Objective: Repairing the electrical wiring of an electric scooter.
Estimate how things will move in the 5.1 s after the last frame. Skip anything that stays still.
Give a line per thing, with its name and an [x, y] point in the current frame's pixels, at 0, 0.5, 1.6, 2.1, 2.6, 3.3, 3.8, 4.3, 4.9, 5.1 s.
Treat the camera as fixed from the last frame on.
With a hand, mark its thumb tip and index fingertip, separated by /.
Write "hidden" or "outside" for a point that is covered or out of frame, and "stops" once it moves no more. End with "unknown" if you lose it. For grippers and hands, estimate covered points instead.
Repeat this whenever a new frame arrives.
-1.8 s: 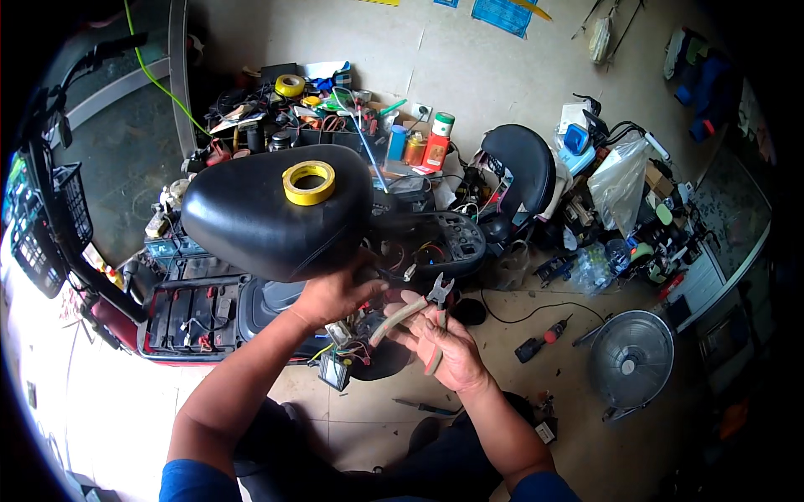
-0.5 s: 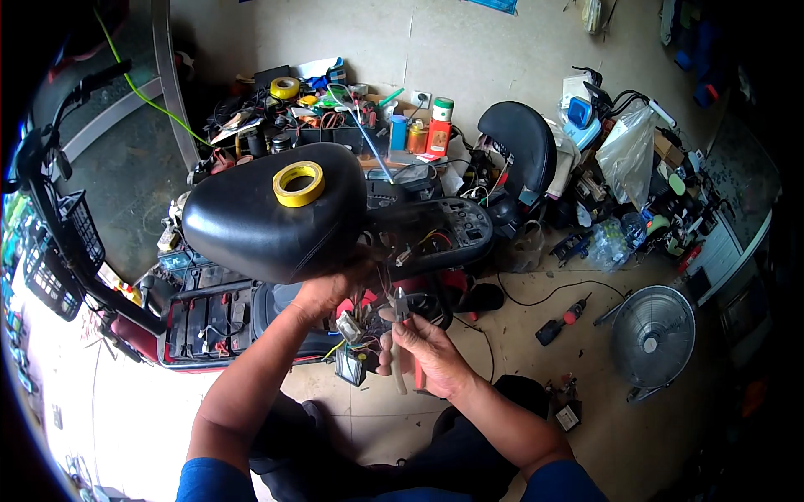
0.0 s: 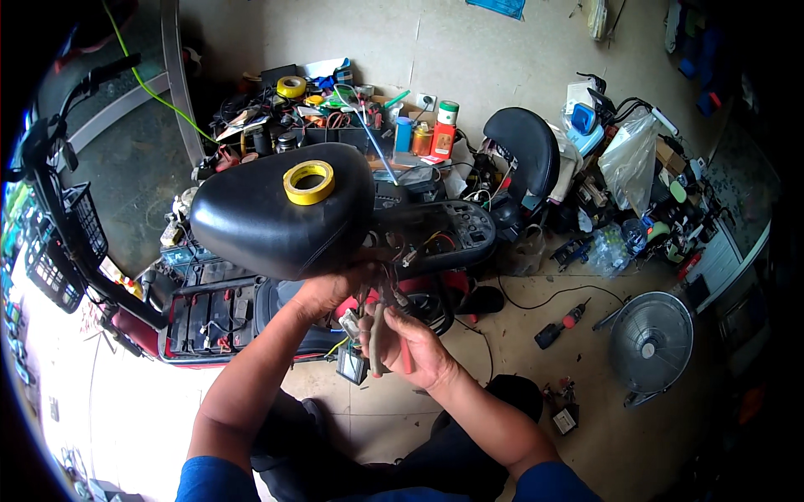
cutting pliers with worn red handles: [387, 316] [386, 316] [380, 311] [386, 310] [387, 311] [347, 403] [406, 373] [433, 355] [428, 310] [404, 304]
left hand: [372, 270]/[387, 259] [371, 270]/[388, 256] [376, 272]/[391, 257] [376, 271]/[392, 259] [376, 271]/[392, 260] [377, 273]/[391, 259] [376, 269]/[392, 259] [373, 268]/[385, 255] [352, 305]/[355, 275] [358, 303]/[359, 287]
right hand: [391, 310]/[369, 309] [394, 305]/[373, 298] [390, 293]/[372, 296] [388, 292]/[375, 298] [388, 288]/[377, 299] [361, 401]/[363, 392] [404, 391]/[402, 376] [416, 365]/[417, 362] [405, 326]/[404, 315] [391, 314]/[394, 301]

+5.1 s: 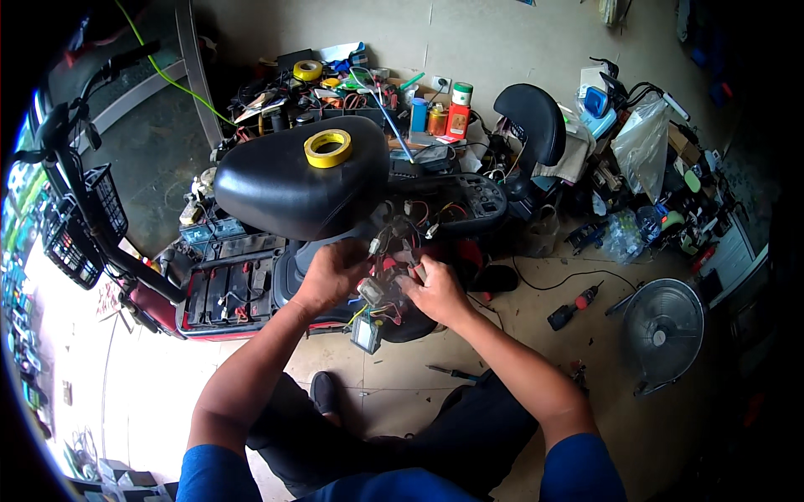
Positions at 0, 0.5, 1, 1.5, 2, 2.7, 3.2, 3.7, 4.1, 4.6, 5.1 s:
cutting pliers with worn red handles: [417, 271] [454, 282] [452, 282] [440, 287] [450, 278] [535, 264] hidden hidden hidden hidden hidden
white charging cable: hidden hidden hidden hidden hidden hidden hidden [538, 174] [538, 174] [538, 174] [481, 187]
scooter wire bundle with white connectors: [387, 248] [392, 247] [392, 262] [391, 264] [392, 258] [396, 249] [409, 273] [396, 249] [378, 246] [374, 246] [348, 249]
left hand: [372, 268]/[373, 254] [389, 270]/[405, 276] [412, 305]/[411, 310] [411, 324]/[411, 319] [394, 291]/[391, 296] [390, 281]/[381, 280] [417, 229]/[423, 209] [401, 196]/[406, 202] [379, 194]/[386, 207] [371, 198]/[369, 206] [348, 208]/[332, 215]
right hand: [404, 281]/[408, 268] [433, 289]/[433, 281] [427, 291]/[427, 281] [416, 305]/[419, 290] [433, 289]/[427, 282] [547, 252]/[536, 242] [519, 420]/[513, 424] [490, 447]/[489, 452] [524, 398]/[526, 401] [489, 255]/[487, 252] [412, 238]/[408, 235]

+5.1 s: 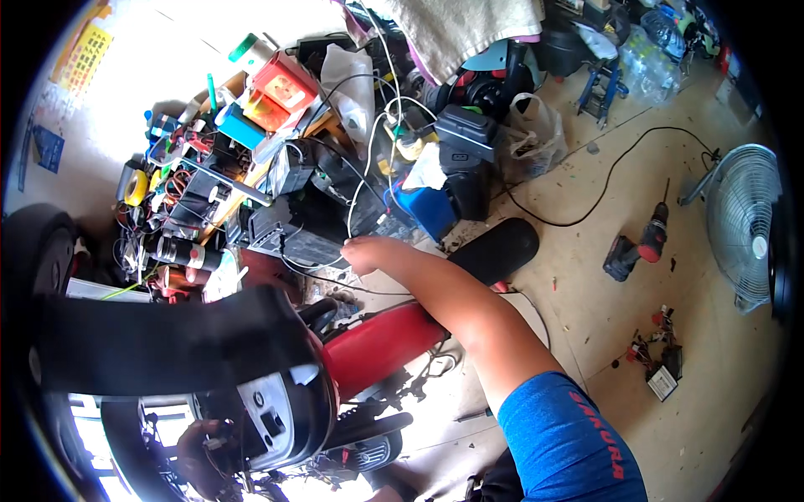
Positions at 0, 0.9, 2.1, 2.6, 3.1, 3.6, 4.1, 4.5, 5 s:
white charging cable: [361, 186] [362, 190] [366, 182] [354, 202] [395, 227] [418, 303] [512, 319] [497, 387] [516, 324]
scooter wire bundle with white connectors: [232, 464] hidden hidden [249, 466] [262, 456] [269, 427] [275, 396] [268, 422] [272, 435]
right hand: [363, 266]/[359, 260] [360, 263]/[360, 261] [388, 259]/[386, 258] [423, 228]/[419, 228] [473, 208]/[445, 217] [495, 244]/[489, 228] [592, 327]/[594, 299] [606, 337]/[599, 309] [574, 312]/[571, 306]

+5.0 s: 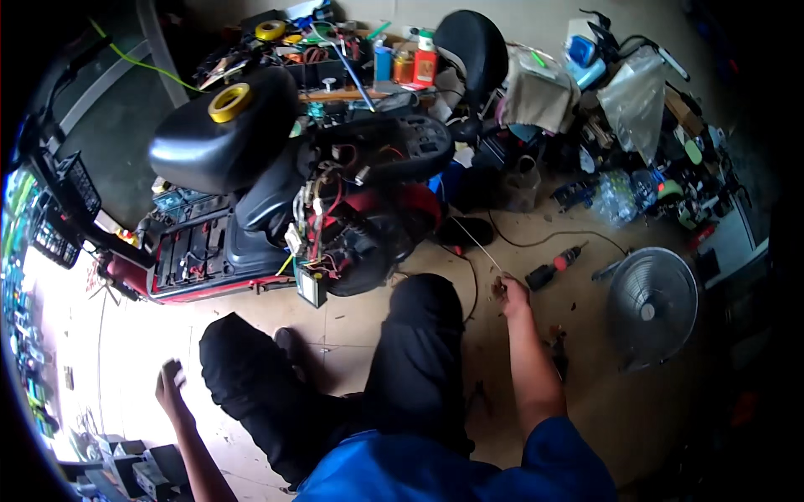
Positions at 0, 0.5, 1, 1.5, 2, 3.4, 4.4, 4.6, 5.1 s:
white charging cable: [476, 242] [446, 277] hidden hidden hidden [516, 307] [459, 233] stops
black smartphone: hidden hidden hidden hidden hidden [220, 277] [415, 326] [425, 310] [447, 268]
left hand: [162, 372]/[171, 364] [266, 490]/[271, 490] [283, 491]/[288, 491] outside unknown
right hand: [500, 276]/[499, 273] [482, 209]/[495, 202] [346, 115]/[346, 94] [177, 195]/[165, 182] [151, 278]/[140, 272] [187, 356]/[192, 283] [474, 303]/[469, 301] stops

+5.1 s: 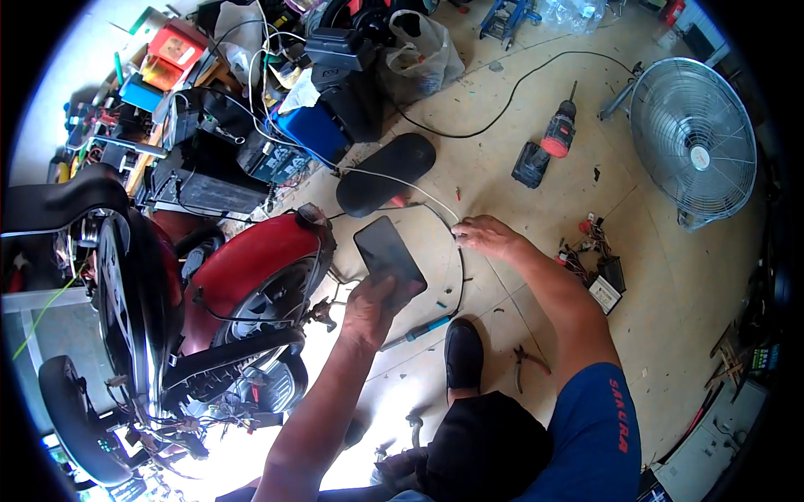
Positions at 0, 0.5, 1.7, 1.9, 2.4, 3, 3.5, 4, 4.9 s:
white charging cable: [383, 177] [425, 208] [425, 209] [425, 207] [280, 146] [327, 178] [303, 166] [314, 58] [265, 2]
black smartphone: [389, 260] [367, 203] [365, 201] [366, 199] [357, 183] [343, 107] [285, 9] hidden hidden
left hand: [391, 278]/[397, 266] [371, 216]/[381, 202] [375, 222]/[376, 207] [378, 221]/[377, 207] [373, 212]/[377, 198] [360, 238]/[363, 217] [373, 362]/[374, 342] [330, 404]/[334, 386] [330, 416]/[331, 401]
right hand: [463, 245]/[459, 244] [411, 245]/[408, 239] [407, 246]/[404, 243] [408, 246]/[408, 250] [407, 227]/[406, 237] [409, 144]/[401, 155] [379, 48]/[368, 55] outside outside

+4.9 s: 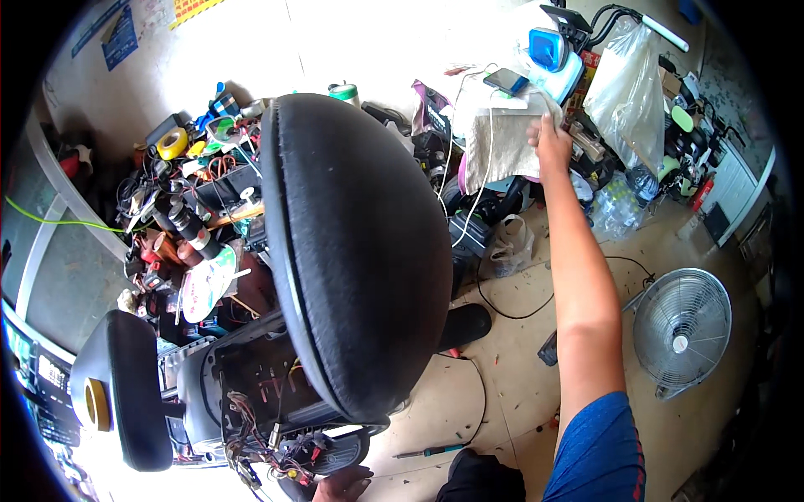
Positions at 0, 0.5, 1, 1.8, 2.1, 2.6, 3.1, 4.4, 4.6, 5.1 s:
scooter wire bundle with white connectors: [254, 439] [254, 439] [254, 439] [243, 437] [248, 433] [267, 430] [282, 428] [282, 432] [273, 427] [262, 421]
left hand: [364, 488]/[369, 478] [365, 499]/[369, 487] outside [233, 477]/[238, 465] [247, 480]/[252, 467] [289, 484]/[300, 482] [312, 489]/[317, 484] [319, 495]/[324, 491] [307, 491]/[313, 483] [241, 457]/[242, 441]
right hand: [546, 117]/[530, 128] [489, 381]/[489, 386] [510, 472]/[506, 467] [401, 498]/[404, 484] [432, 484]/[433, 467] outside/[357, 491] outside/[354, 486] outside/[332, 492] outside/[336, 487] [324, 496]/[324, 484]

